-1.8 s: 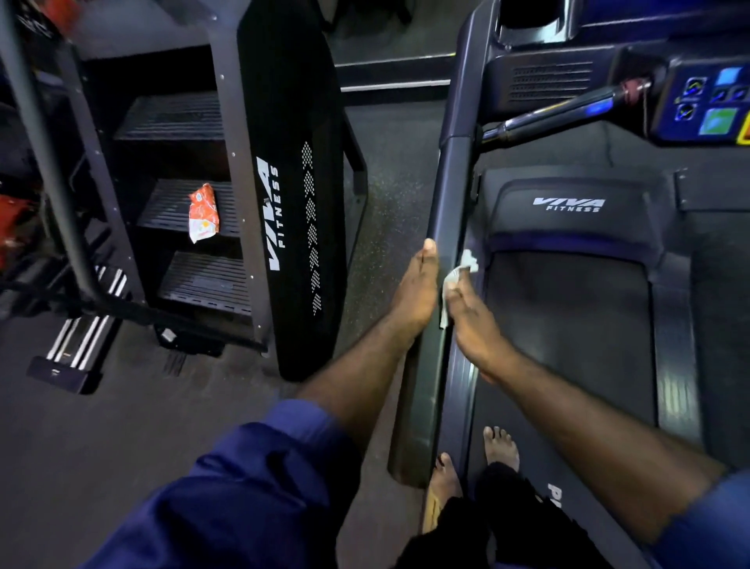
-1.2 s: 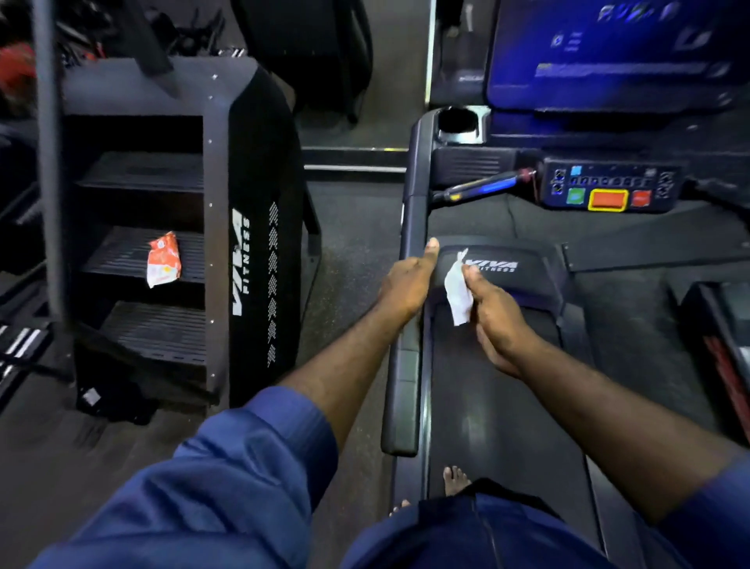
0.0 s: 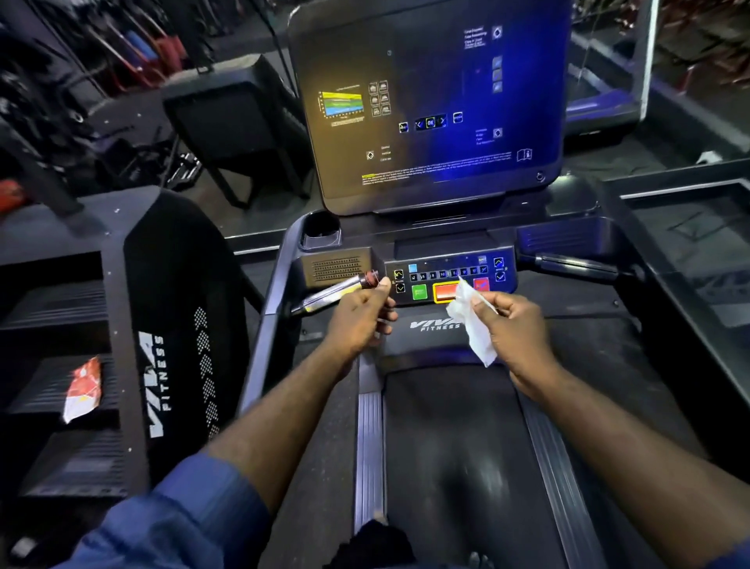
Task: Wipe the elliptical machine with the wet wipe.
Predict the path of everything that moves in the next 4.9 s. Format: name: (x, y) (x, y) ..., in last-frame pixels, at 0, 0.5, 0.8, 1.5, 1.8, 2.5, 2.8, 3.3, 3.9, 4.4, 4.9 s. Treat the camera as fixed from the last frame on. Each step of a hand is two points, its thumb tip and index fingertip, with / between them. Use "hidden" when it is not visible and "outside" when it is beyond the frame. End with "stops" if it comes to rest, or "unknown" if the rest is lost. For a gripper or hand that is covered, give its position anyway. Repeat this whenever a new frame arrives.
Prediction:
white wet wipe: (471, 320) (436, 269) (434, 256) (394, 253) (405, 263) (406, 248) (406, 279) (420, 252) (412, 254) (395, 282) (424, 275)
left hand: (386, 280)/(394, 307) (394, 285)/(382, 251) (392, 309)/(395, 244) (394, 307)/(400, 251) (392, 306)/(398, 252) (393, 296)/(399, 252) (392, 306)/(399, 252) (392, 302)/(398, 251) (393, 304)/(398, 253) (391, 304)/(398, 254) (395, 309)/(399, 252)
right hand: (469, 293)/(464, 298) (439, 251)/(442, 242) (438, 244)/(441, 244) (405, 263)/(406, 254) (381, 293)/(400, 265) (369, 283)/(401, 256) (368, 312)/(400, 282) (378, 280)/(415, 255) (373, 305)/(406, 271) (358, 317)/(391, 286) (378, 308)/(422, 278)

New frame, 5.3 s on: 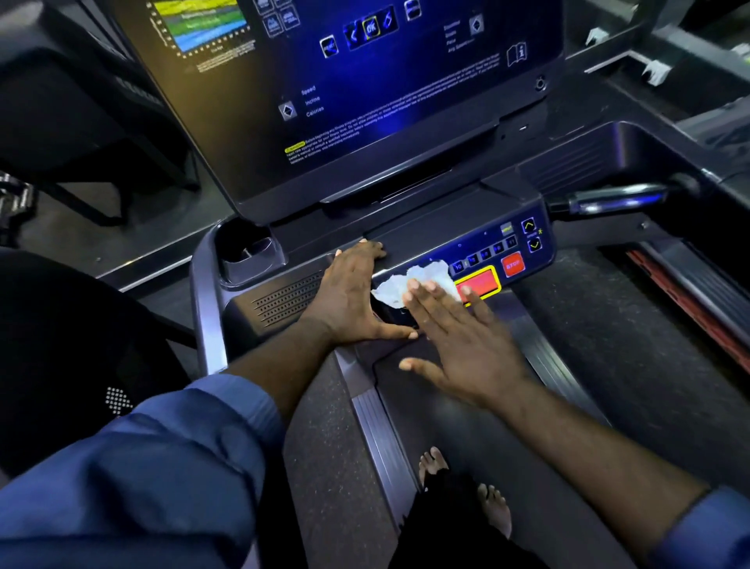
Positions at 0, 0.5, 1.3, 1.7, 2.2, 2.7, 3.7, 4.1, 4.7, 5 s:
white wet wipe: (416, 285) (469, 246) (511, 257) (527, 249) (545, 220) (484, 228) (473, 175) (396, 217) outside outside
left hand: (416, 328)/(382, 253) (432, 232)/(420, 227) (462, 290)/(419, 225) (461, 290)/(420, 225) (433, 235)/(419, 224) (422, 220)/(419, 224) (402, 224)/(400, 226) (379, 220)/(377, 226) outside outside
right hand: (414, 344)/(432, 277) (431, 310)/(463, 245) (485, 324)/(512, 263) (498, 311)/(527, 254) (483, 279)/(534, 226) (453, 298)/(478, 236) (430, 201)/(458, 189) (396, 241)/(381, 243) outside outside

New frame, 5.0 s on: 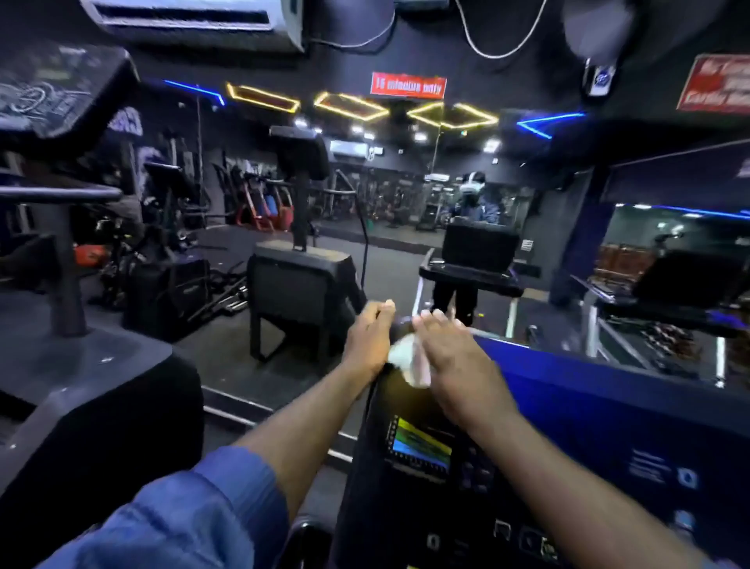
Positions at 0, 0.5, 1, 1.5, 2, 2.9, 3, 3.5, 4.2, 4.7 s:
white wet wipe: (410, 359) (417, 340) (419, 324) (392, 327) (405, 333) (379, 321) (383, 323) (384, 333) (418, 336) (401, 329)
left hand: (394, 304)/(400, 320) (403, 310)/(418, 332) (401, 328)/(414, 336) (401, 334)/(405, 339) (383, 330)/(407, 339) (369, 313)/(406, 330) (368, 312)/(407, 325) (364, 314)/(399, 340) (387, 311)/(411, 339) (390, 313)/(409, 346)
right hand: (436, 352)/(426, 313) (421, 328)/(434, 286) (443, 298)/(456, 291) (405, 319)/(397, 299) (425, 345)/(413, 316) (383, 313)/(389, 335) (390, 304)/(390, 334) (387, 329)/(402, 335) (430, 349)/(443, 335) (403, 338)/(419, 300)

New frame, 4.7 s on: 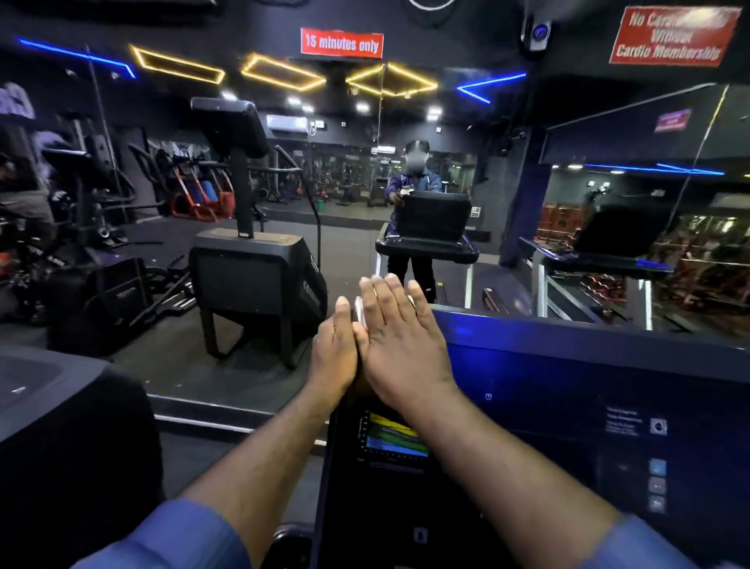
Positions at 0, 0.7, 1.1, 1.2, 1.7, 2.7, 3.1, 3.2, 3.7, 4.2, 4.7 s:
white wet wipe: (360, 311) (479, 322) (544, 329) (560, 326) (688, 340) (744, 398) (737, 355) (735, 431) (740, 447) (732, 537) outside
left hand: (346, 294)/(372, 327) (475, 291)/(449, 307) (535, 298)/(495, 324) (562, 298)/(519, 332) (672, 304)/(613, 328) (738, 385)/(656, 331) (726, 353)/(657, 328) (720, 356)/(655, 329) (724, 380)/(662, 332) (720, 433)/(695, 339) outside
right hand: (363, 321)/(377, 277) (496, 336)/(510, 304) (539, 340)/(552, 315) (535, 343)/(543, 313) (640, 355)/(641, 332) (705, 472)/(735, 409) (705, 424)/(733, 369) (705, 481)/(724, 421) (714, 499)/(733, 440) outside/(728, 534) outside

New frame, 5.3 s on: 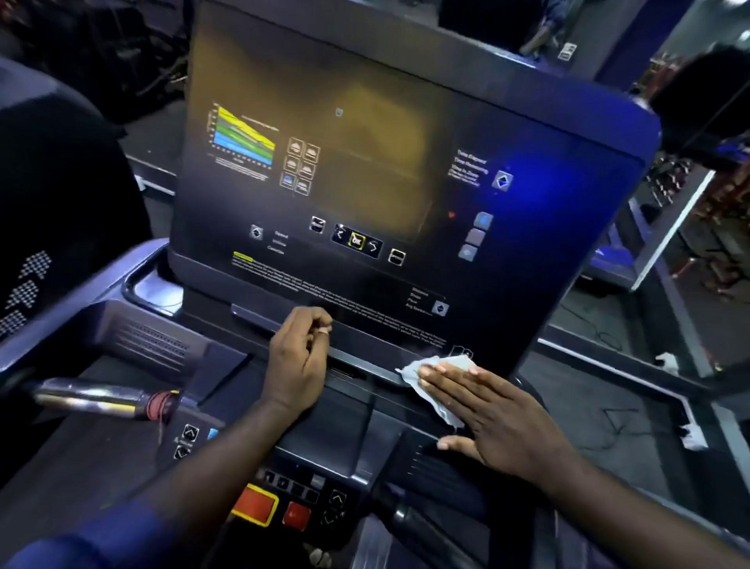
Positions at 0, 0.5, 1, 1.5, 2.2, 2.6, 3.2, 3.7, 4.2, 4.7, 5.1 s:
white wet wipe: (437, 381) (295, 319) (194, 253) (188, 152) (210, 22) (285, 39) (402, 79) (497, 124) (601, 146) (570, 235) (573, 223)
left hand: (320, 328)/(329, 323) (193, 297)/(194, 281) (149, 229)/(177, 229) (154, 115)/(204, 136) outside/(255, 52) outside (339, 33)/outside (423, 62)/(415, 34) (539, 116)/(522, 65) (557, 155)/(537, 69) (557, 158)/(535, 68)
right hand: (431, 431)/(424, 365) (291, 374)/(285, 311) (182, 285)/(175, 237) (185, 193)/(173, 139) (216, 68)/(222, 1) (247, 79)/(277, 28) (351, 113)/(394, 62) (445, 159)/(493, 103) (522, 183)/(579, 130) (518, 258)/(576, 218) (516, 252)/(571, 205)

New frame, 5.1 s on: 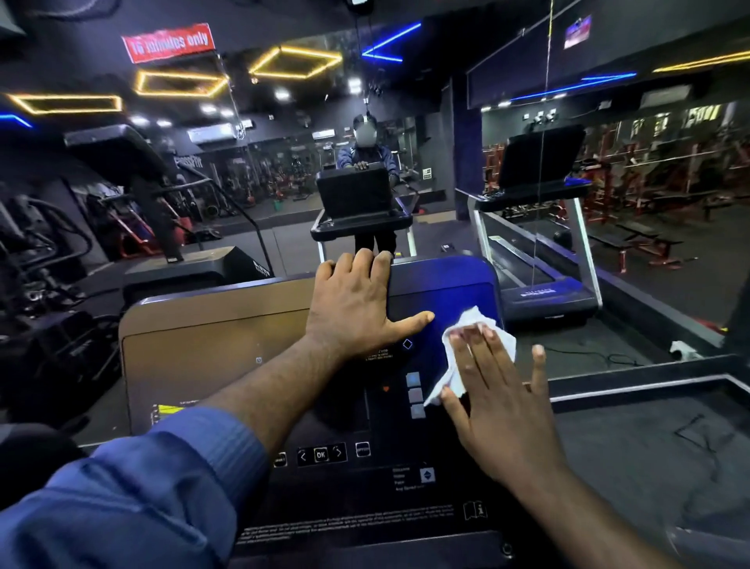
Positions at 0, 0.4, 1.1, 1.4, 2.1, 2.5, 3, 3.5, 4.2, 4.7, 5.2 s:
white wet wipe: (475, 345) (458, 343) (467, 333) (494, 369) (479, 504) (425, 505) (423, 466) (411, 374) (320, 378) (286, 397) (358, 392)
left hand: (429, 312)/(378, 261) (426, 307)/(379, 260) (419, 318)/(396, 249) (425, 335)/(413, 265) (400, 464)/(378, 398) (374, 480)/(353, 419) (348, 451)/(331, 395) (310, 430)/(290, 367) (250, 437)/(221, 370) (230, 447)/(207, 380) (241, 464)/(225, 396)
right hand: (450, 390)/(465, 333) (437, 390)/(452, 331) (439, 400)/(455, 344) (472, 408)/(506, 358) (476, 551)/(467, 485) (437, 556)/(421, 494) (423, 512)/(406, 455) (394, 407)/(402, 352) (305, 417)/(316, 363) (279, 424)/(291, 372) (327, 426)/(362, 384)

